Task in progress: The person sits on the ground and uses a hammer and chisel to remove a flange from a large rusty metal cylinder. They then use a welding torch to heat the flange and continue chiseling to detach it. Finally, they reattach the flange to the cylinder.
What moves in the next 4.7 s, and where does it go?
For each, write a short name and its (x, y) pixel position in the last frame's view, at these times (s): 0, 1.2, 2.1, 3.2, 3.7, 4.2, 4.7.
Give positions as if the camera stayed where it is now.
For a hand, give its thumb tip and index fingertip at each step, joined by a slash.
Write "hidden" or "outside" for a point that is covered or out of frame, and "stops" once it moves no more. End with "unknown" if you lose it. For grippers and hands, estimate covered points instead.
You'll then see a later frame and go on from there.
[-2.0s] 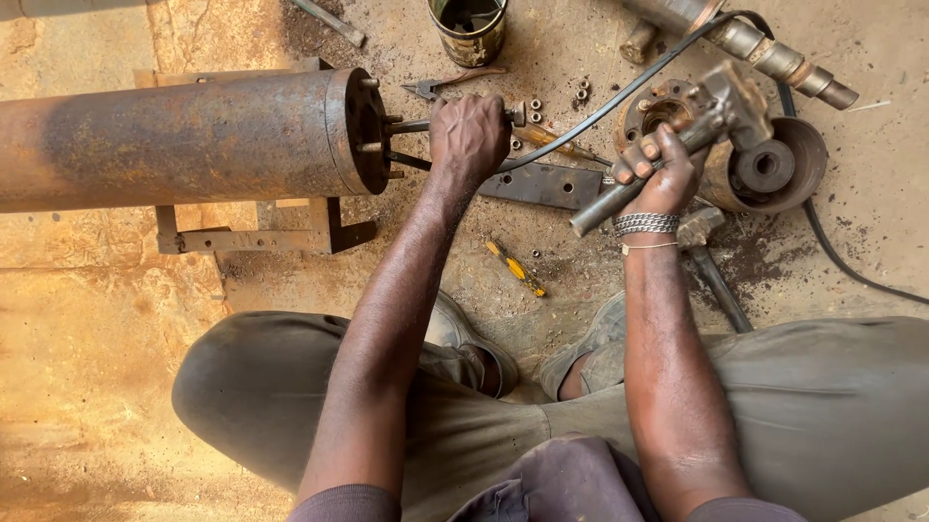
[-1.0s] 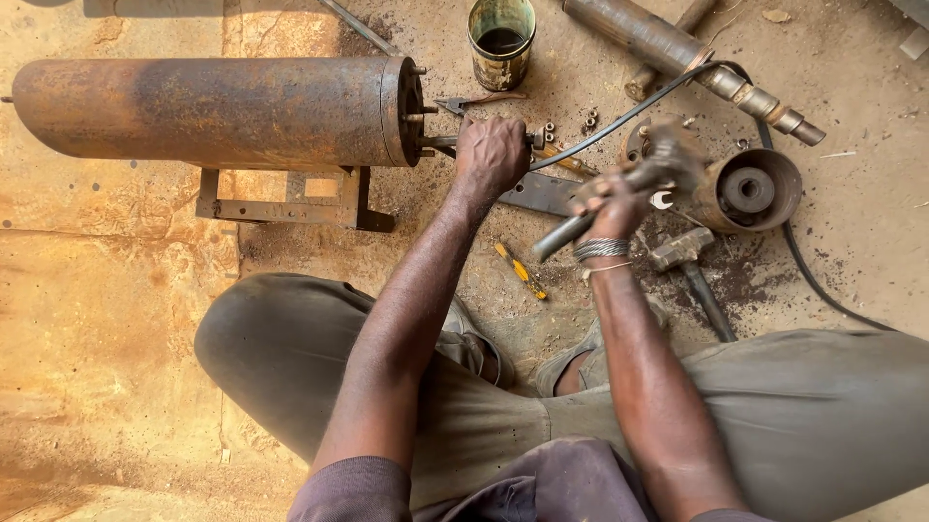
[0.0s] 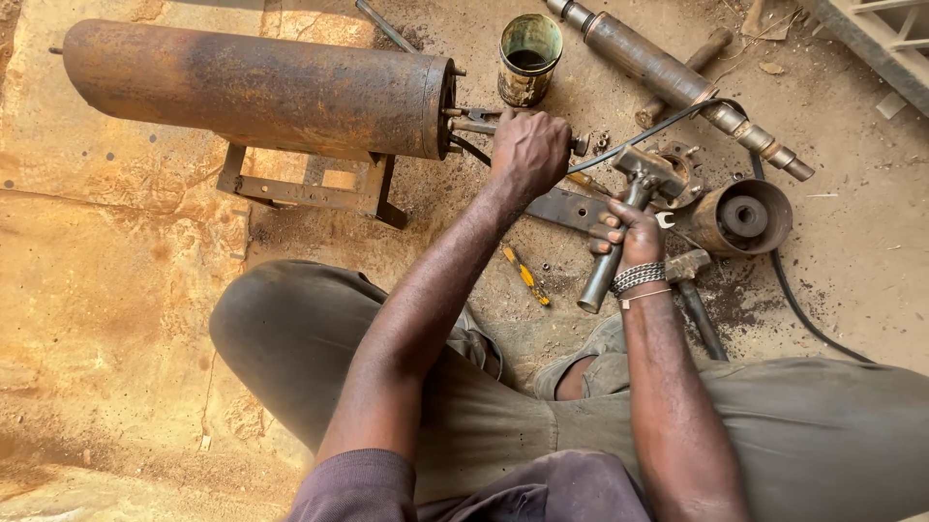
small hammer with steel pipe handle: (627, 218) (579, 263) (570, 278) stops
dark steel chisel: (518, 135) hidden (579, 251) stops
rusty round flange with holes: (674, 171) (674, 171) (674, 171) (771, 196) (734, 160) (810, 105) (712, 83)
left hand: (523, 123)/(517, 122) (528, 139)/(514, 78) (454, 87)/(457, 65) (596, 54)/(593, 9) (761, 322)/(829, 252) (692, 216)/(668, 51) (561, 162)/(541, 110)
right hand: (618, 201)/(621, 198) (550, 265)/(578, 239) (435, 160)/(430, 164) (849, 227)/(826, 211) (795, 186)/(776, 190) (785, 104)/(772, 96) (747, 119)/(742, 105)

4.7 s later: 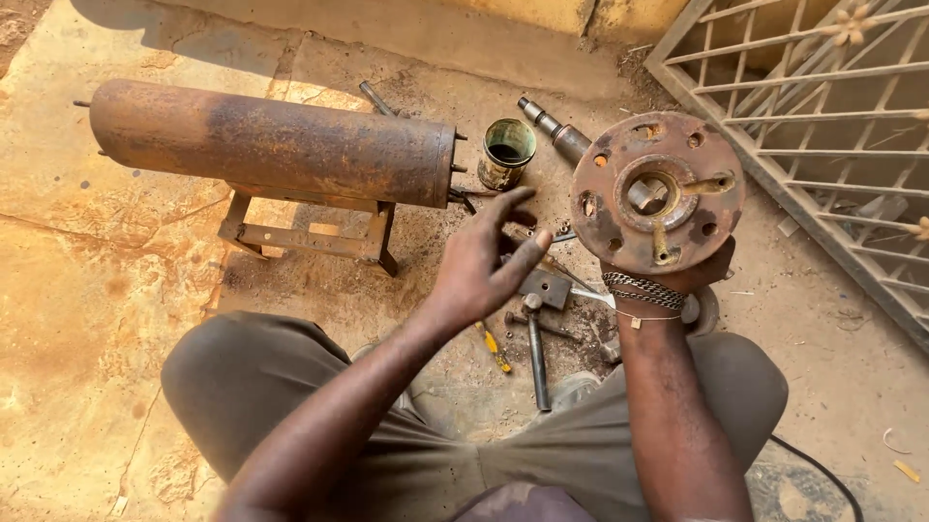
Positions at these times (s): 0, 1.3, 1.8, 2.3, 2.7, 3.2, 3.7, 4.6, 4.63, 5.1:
rusty round flange with holes: (656, 194) (511, 253) (514, 218) (510, 222) (501, 241) (499, 253) (501, 253) (521, 168) (521, 167) (505, 149)
left hand: (538, 243)/(522, 199) (484, 271)/(520, 282) (487, 247)/(524, 253) (491, 254)/(534, 264) (481, 275)/(528, 288) (486, 279)/(534, 289) (479, 286)/(516, 291) (507, 240)/(510, 234) (504, 240)/(508, 234) (416, 151)/(411, 148)
right hand: (683, 225)/(679, 214) (546, 254)/(545, 242) (554, 211)/(552, 209) (541, 212)/(542, 213) (526, 234)/(545, 215) (529, 235)/(534, 221) (523, 240)/(530, 226) (570, 159)/(574, 159) (569, 156)/(573, 159) (547, 118)/(553, 129)

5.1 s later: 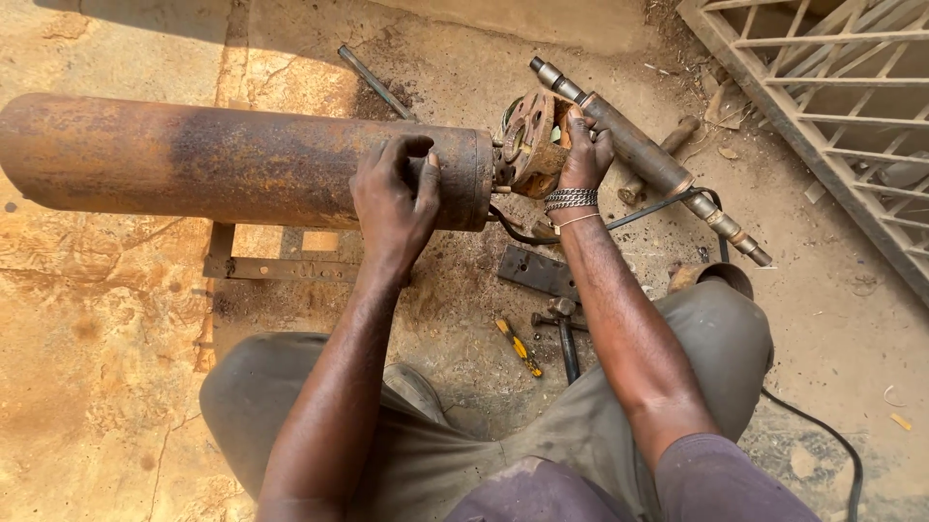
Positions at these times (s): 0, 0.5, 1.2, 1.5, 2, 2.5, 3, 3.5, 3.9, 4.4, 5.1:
rusty round flange with holes: (536, 144) (523, 121) (511, 121) (512, 122) (506, 120) (495, 128) (482, 125) (491, 129) (497, 124) (496, 130) (559, 326)
left hand: (432, 155)/(424, 150) (423, 141)/(409, 129) (408, 141)/(402, 137) (407, 141)/(401, 137) (404, 143)/(398, 138) (388, 142)/(383, 140) (390, 142)/(383, 141) (397, 144)/(394, 140) (405, 142)/(397, 135) (389, 143)/(382, 136) (474, 348)/(493, 257)
right hand: (580, 98)/(586, 110) (546, 62)/(562, 65) (527, 63)/(544, 72) (534, 65)/(550, 68) (528, 68)/(542, 73) (510, 71)/(530, 83) (494, 68)/(511, 76) (506, 93)/(527, 86) (535, 73)/(535, 70) (513, 95)/(535, 85) (552, 278)/(565, 269)

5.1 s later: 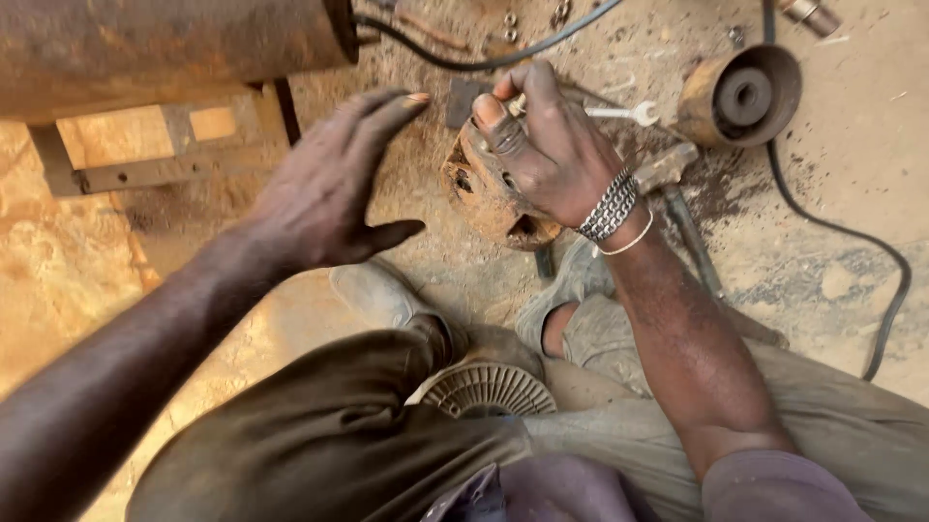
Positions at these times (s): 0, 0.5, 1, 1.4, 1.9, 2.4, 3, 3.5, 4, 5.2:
small hammer with steel pipe handle: (544, 261) (544, 261) (528, 188) (571, 158) stops
rusty round flange with holes: (496, 188) (410, 208) (410, 147) (382, 138) (378, 124) (397, 122) (428, 134) (424, 144) (423, 145) (433, 140)
yellow utility knife: (475, 205) (475, 205) (475, 205) (486, 181) (480, 194) (522, 148) (486, 193) (440, 196) (347, 171) (442, 134)
left hand: (407, 229)/(395, 104) (421, 215)/(377, 181) (436, 154)/(338, 126) (420, 156)/(330, 148) (407, 232)/(372, 158) (426, 135)/(375, 106) (469, 165)/(421, 145) (419, 145)/(413, 122) (414, 132)/(422, 150) (425, 134)/(425, 135)
right hand: (479, 121)/(507, 101) (502, 90)/(509, 116) (496, 201)/(497, 172) (508, 201)/(518, 159) (474, 178)/(494, 132) (507, 90)/(538, 59) (511, 181)/(508, 163) (481, 157)/(516, 106) (429, 116)/(460, 72) (467, 82)/(490, 41)

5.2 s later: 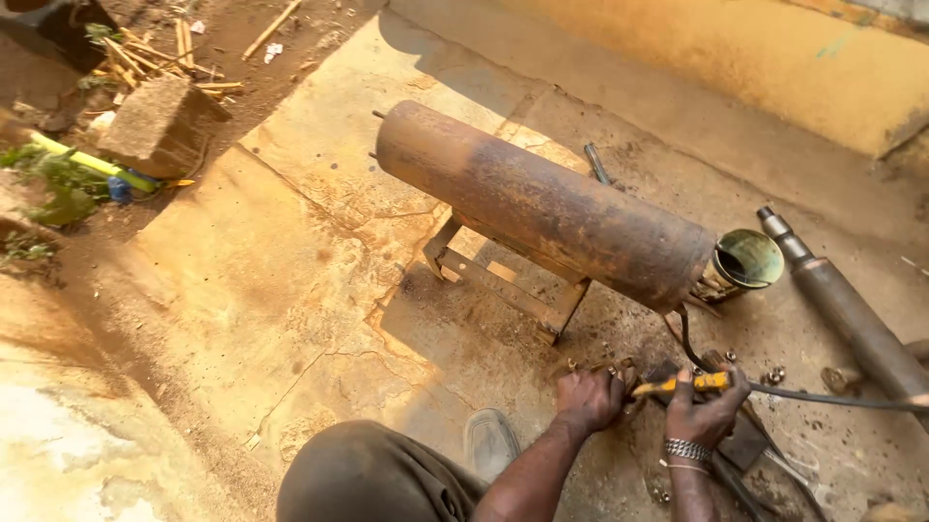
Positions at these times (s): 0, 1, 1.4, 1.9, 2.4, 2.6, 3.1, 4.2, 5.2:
yellow utility knife: (685, 384) (663, 385) (667, 392) (659, 390) (677, 380) (672, 384) (680, 377) (668, 393) (664, 396)
left hand: (620, 378)/(613, 378) (616, 391)/(608, 386) (620, 384)/(612, 383) (622, 369)/(612, 370) (637, 380)/(624, 381) (636, 384)/(626, 380) (632, 385)/(624, 376) (629, 392)/(612, 379) (622, 397)/(611, 385)
right hand: (672, 370)/(707, 359) (660, 379)/(704, 367) (670, 377)/(709, 367) (662, 378)/(699, 373) (674, 377)/(700, 361) (669, 371)/(714, 361) (672, 370)/(694, 371) (677, 372)/(689, 375) (675, 370)/(673, 385)

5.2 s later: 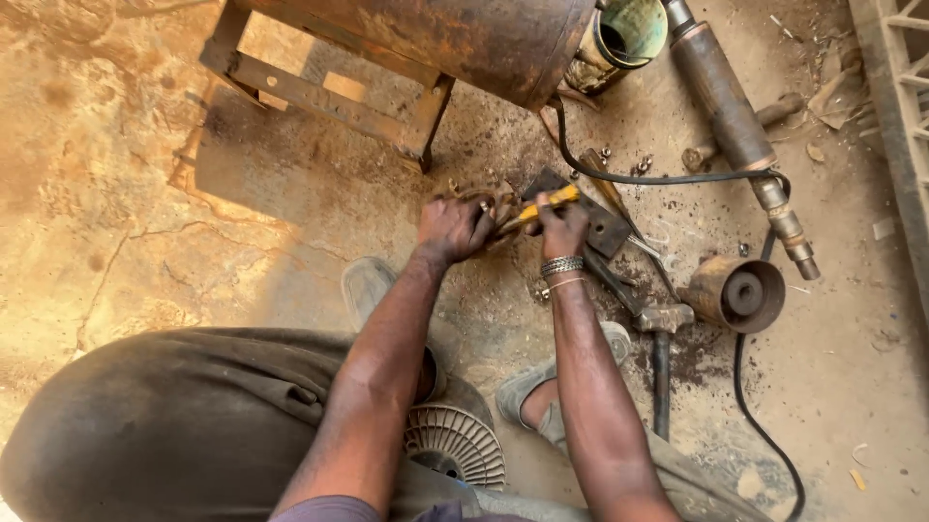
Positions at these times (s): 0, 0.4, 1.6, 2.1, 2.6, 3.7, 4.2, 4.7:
rusty round flange with holes: (491, 212) (463, 266) (478, 196) (493, 185) (498, 181) (500, 188) (485, 190) (463, 204)
yellow utility knife: (543, 204) (517, 245) (531, 213) (539, 210) (537, 209) (554, 199) (531, 204) (548, 223)
left hand: (503, 213)/(492, 202) (486, 212)/(482, 226) (458, 160)/(463, 172) (475, 145)/(482, 171) (497, 145)/(484, 167) (499, 145)/(488, 173) (475, 136)/(476, 174) (449, 161)/(461, 183)
right hand: (552, 175)/(551, 191) (529, 201)/(520, 207) (531, 202)/(555, 201) (531, 202)/(542, 196) (538, 204)/(544, 199) (537, 200)/(537, 195) (514, 200)/(519, 198) (546, 206)/(557, 202)

